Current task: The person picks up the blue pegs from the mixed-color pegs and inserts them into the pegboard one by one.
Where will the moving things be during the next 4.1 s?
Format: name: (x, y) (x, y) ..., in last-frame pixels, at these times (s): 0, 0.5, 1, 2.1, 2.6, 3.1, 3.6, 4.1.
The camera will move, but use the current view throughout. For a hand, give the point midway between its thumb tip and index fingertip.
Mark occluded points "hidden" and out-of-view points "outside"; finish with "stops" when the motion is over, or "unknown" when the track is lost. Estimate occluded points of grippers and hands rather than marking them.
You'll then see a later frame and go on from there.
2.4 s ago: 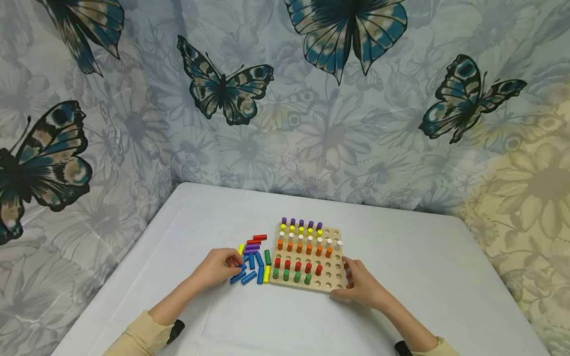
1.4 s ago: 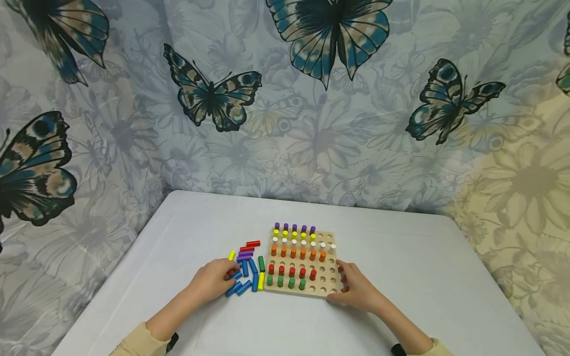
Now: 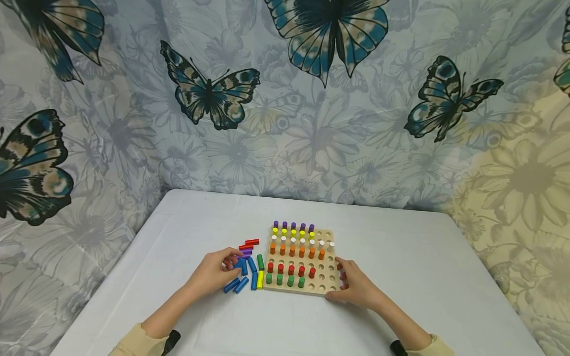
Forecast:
blue peg: (240, 263) (250, 256) (268, 249) (304, 250) (317, 254) (326, 259) (332, 262) (334, 262)
left hand: (249, 266) (261, 258) (278, 253) (314, 255) (327, 258) (337, 264) (342, 264) (344, 265)

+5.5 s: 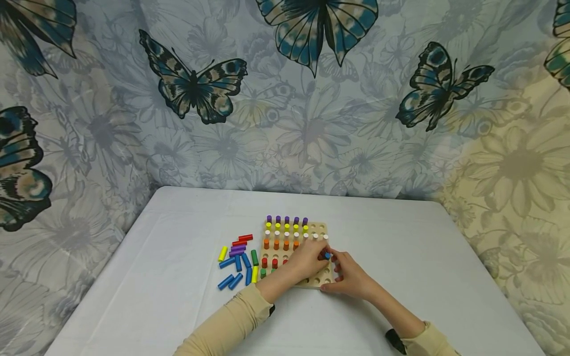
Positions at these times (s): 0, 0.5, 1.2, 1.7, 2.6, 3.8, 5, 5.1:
left hand: (337, 259) (336, 258) (320, 249) (303, 246) (262, 249) (234, 259) (239, 263) (239, 263)

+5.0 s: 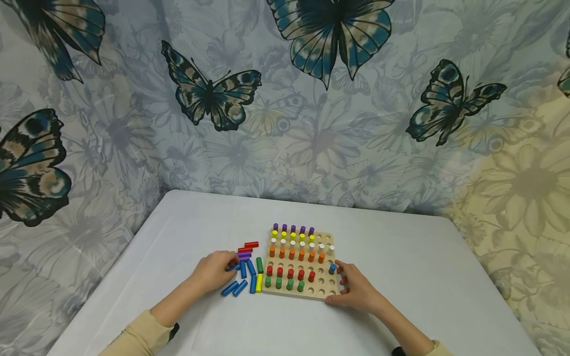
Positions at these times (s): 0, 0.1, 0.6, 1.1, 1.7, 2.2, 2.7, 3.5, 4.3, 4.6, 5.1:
blue peg: (235, 267) (235, 267) (236, 267) (236, 267) (238, 264) (243, 259) (252, 254) (278, 249) (302, 257) (307, 258) (317, 260)
left hand: (245, 269) (245, 269) (245, 270) (245, 270) (248, 267) (252, 261) (262, 257) (289, 251) (312, 261) (318, 261) (326, 264)

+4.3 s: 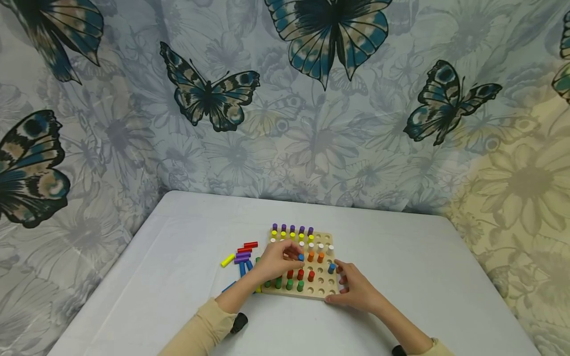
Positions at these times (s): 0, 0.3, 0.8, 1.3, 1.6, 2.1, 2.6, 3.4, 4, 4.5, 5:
blue peg: (301, 257) (307, 258) (316, 260) (320, 261) (322, 263) stops
left hand: (311, 260) (317, 261) (325, 263) (330, 265) (332, 266) (332, 267) (332, 265) (321, 254) (303, 248) (288, 249) (274, 252)

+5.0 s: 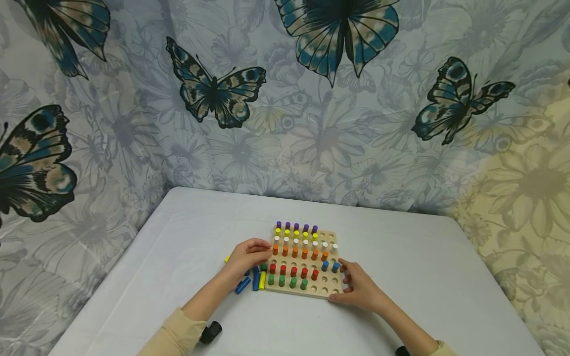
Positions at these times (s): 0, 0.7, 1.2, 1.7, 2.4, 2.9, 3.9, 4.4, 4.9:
blue peg: (233, 286) (233, 286) (233, 286) (233, 286) (236, 284) (237, 283) (243, 269) (250, 266) (260, 263)
left hand: (279, 250) (265, 255) (257, 264) (247, 280) (245, 287) (245, 287) (252, 273) (260, 269) (271, 266)

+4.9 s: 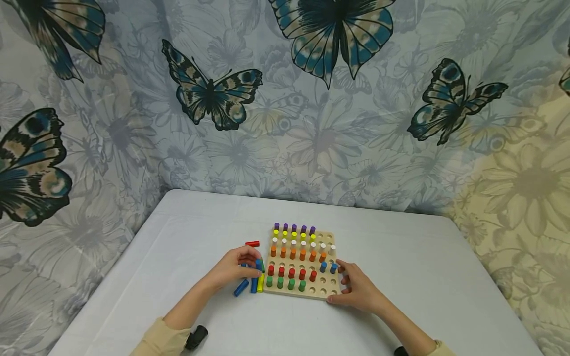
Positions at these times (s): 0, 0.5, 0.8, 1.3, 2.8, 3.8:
blue peg: (258, 265) (272, 262) (279, 260) (290, 260) (312, 261) (314, 264)
left hand: (269, 267) (282, 264) (290, 263) (301, 263) (321, 265) (324, 266)

